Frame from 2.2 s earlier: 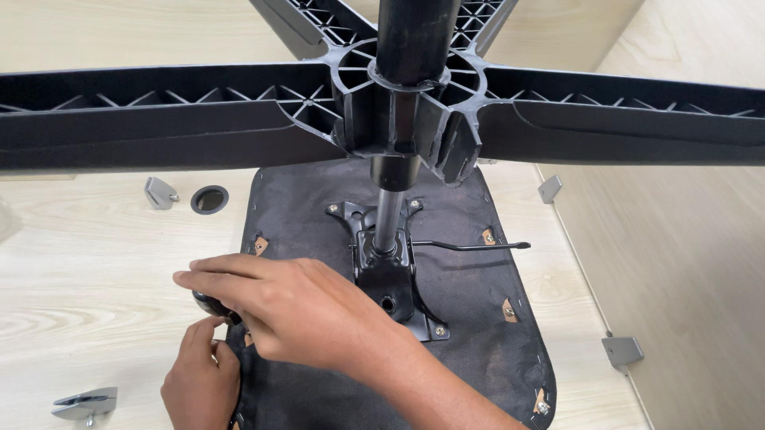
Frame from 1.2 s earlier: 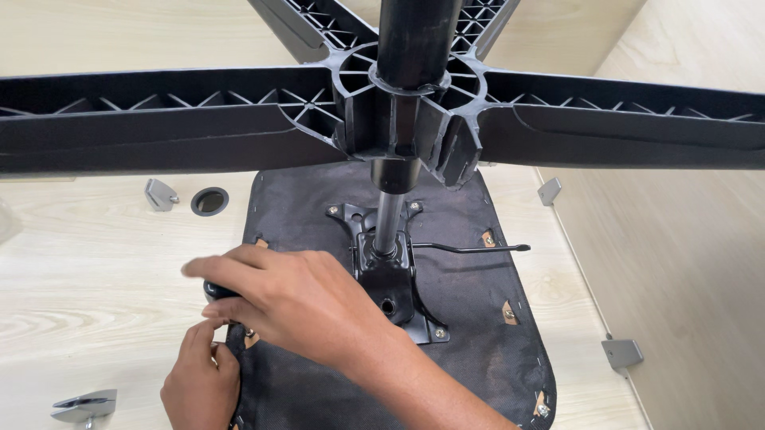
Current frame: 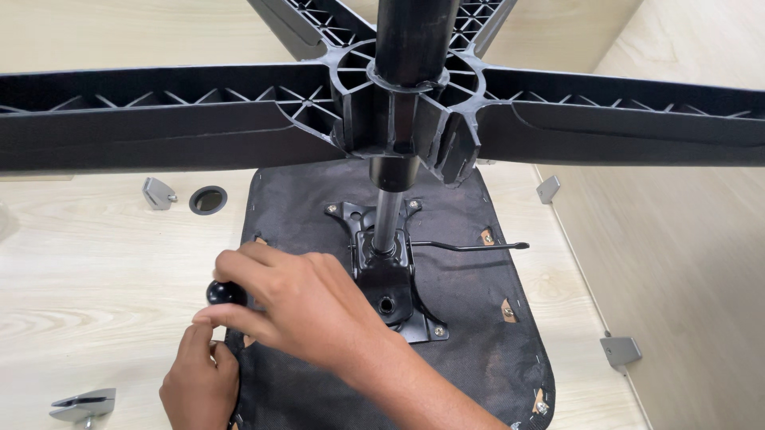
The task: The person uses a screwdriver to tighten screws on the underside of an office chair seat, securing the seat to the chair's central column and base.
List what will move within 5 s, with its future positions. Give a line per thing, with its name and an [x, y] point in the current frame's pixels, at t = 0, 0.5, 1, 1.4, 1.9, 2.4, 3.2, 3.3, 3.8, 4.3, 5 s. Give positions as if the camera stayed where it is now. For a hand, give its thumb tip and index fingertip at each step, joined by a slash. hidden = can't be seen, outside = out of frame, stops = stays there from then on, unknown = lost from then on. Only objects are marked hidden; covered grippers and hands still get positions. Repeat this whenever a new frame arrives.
black-handled screwdriver: [226, 295] [221, 290] [244, 283] [222, 291] [222, 299] [211, 301] [248, 287] [259, 278] [344, 221] [339, 280] [365, 293]
left hand: [216, 345]/[210, 323] [227, 330]/[225, 321] [221, 335]/[224, 323] [220, 334]/[217, 321] [224, 335]/[216, 328] [222, 331]/[219, 322] [224, 327]/[222, 321] [227, 328]/[230, 324] [235, 328]/[232, 329] [276, 335]/[263, 319] [345, 329]/[336, 318]
right hand: [200, 316]/[231, 282] [219, 298]/[204, 263] [204, 305]/[258, 275] [203, 312]/[213, 270] [198, 322]/[225, 282] [224, 314]/[181, 278] [218, 307]/[270, 282] [230, 286]/[268, 261] [350, 185]/[334, 194] [331, 284]/[332, 274] [358, 298]/[365, 284]

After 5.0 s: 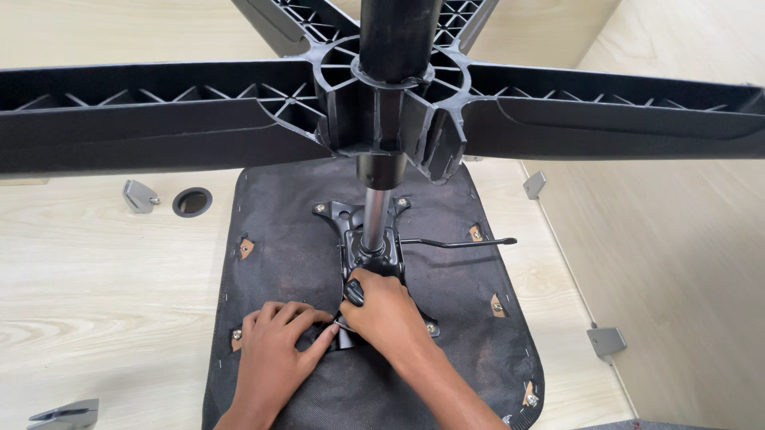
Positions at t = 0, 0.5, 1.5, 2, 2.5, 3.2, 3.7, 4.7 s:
black-handled screwdriver: [355, 294] [354, 300] [334, 326] [330, 305] [325, 281] [311, 219] [279, 200] [262, 202]
silver screw: hidden hidden hidden hidden [269, 274] [248, 239] stops
left hand: [335, 331]/[326, 320] [331, 331]/[326, 321] [310, 322]/[316, 316] [312, 314]/[314, 305] [265, 267]/[264, 265] [246, 244]/[239, 243] stops
right hand: [348, 299]/[355, 284] [344, 310]/[359, 305] [336, 344]/[348, 322] [319, 316]/[337, 311] [307, 288]/[320, 279] [301, 193]/[317, 193] [272, 181]/[289, 178] [247, 180]/[270, 190]

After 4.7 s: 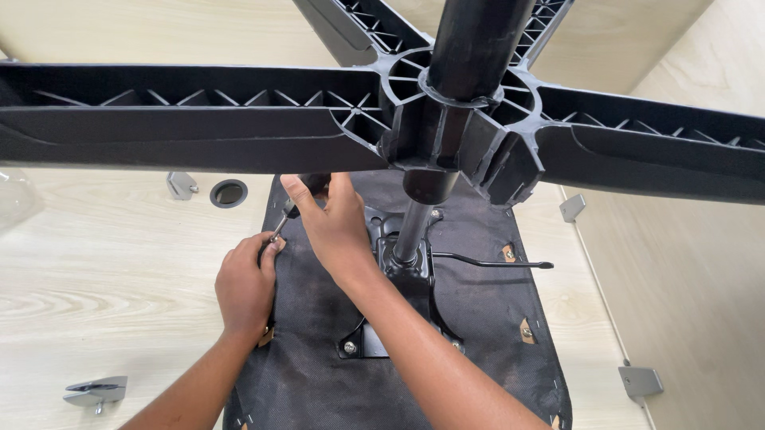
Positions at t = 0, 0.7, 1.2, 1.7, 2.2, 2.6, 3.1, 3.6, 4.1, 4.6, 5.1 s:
black-handled screwdriver: [298, 201] [286, 193] [268, 197] [260, 202] [258, 204] [253, 202] [255, 197] [257, 190] [258, 197] [265, 203] [275, 201]
right hand: [286, 179]/[305, 189] [258, 185]/[281, 186] [256, 185]/[281, 216] [259, 181]/[255, 187] [255, 184]/[248, 182] [232, 176]/[248, 182] [236, 185]/[265, 200] [237, 188]/[260, 194] [249, 188]/[272, 217] [254, 182]/[266, 205] [270, 182]/[283, 196]

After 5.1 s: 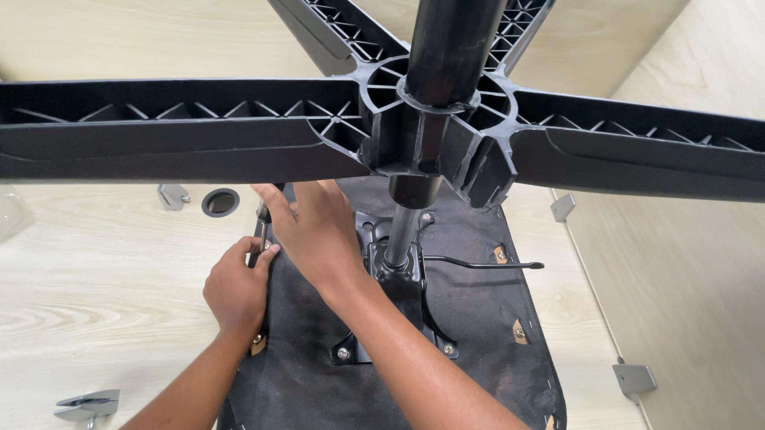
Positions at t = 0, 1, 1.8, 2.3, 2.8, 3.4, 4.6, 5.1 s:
black-handled screwdriver: [265, 208] [265, 208] [262, 208] [260, 204] [257, 206] [252, 196] [245, 195] [233, 195]
right hand: [259, 190]/[273, 203] [251, 188]/[274, 205] [250, 188]/[267, 218] [248, 189]/[263, 214] [246, 191]/[259, 218] [231, 195]/[254, 208] [223, 188]/[234, 188] [210, 198]/[237, 194]

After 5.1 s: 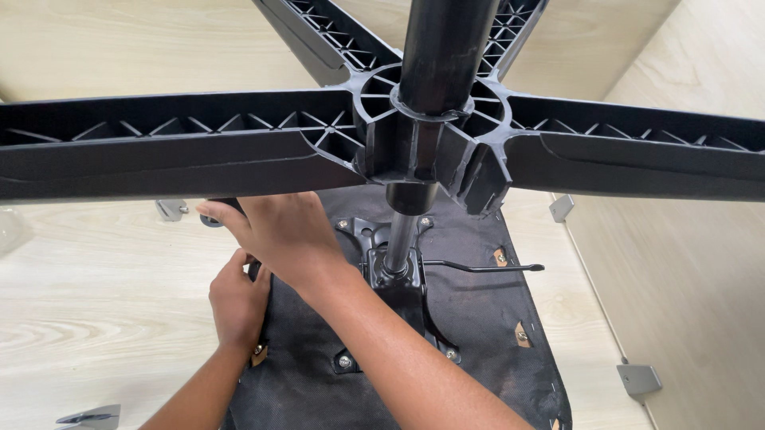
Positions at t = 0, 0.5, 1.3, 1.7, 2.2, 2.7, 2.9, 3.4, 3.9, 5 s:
black-handled screwdriver: [228, 205] [240, 211] [239, 215] [239, 213] [240, 212] [245, 215] [249, 214] [242, 214] [248, 209] [241, 207]
right hand: [205, 209]/[232, 204] [221, 202]/[243, 209] [235, 196]/[243, 204] [240, 194]/[250, 211] [238, 193]/[247, 204] [250, 196]/[268, 237] [246, 193]/[258, 210] [241, 195]/[254, 224] [228, 197]/[246, 195] [225, 191]/[241, 193]

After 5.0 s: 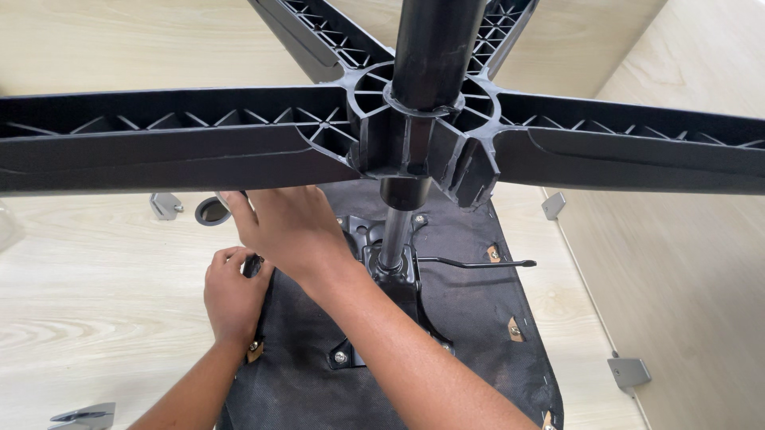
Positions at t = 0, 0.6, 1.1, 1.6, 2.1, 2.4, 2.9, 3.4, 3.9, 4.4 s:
right hand: [221, 188]/[237, 190] [219, 197]/[247, 204] [224, 203]/[235, 198] [223, 200]/[250, 221] [218, 208]/[247, 216] [221, 203]/[249, 225] [233, 198]/[252, 218] [226, 198]/[249, 214] [217, 206]/[245, 219] [225, 196]/[242, 203]

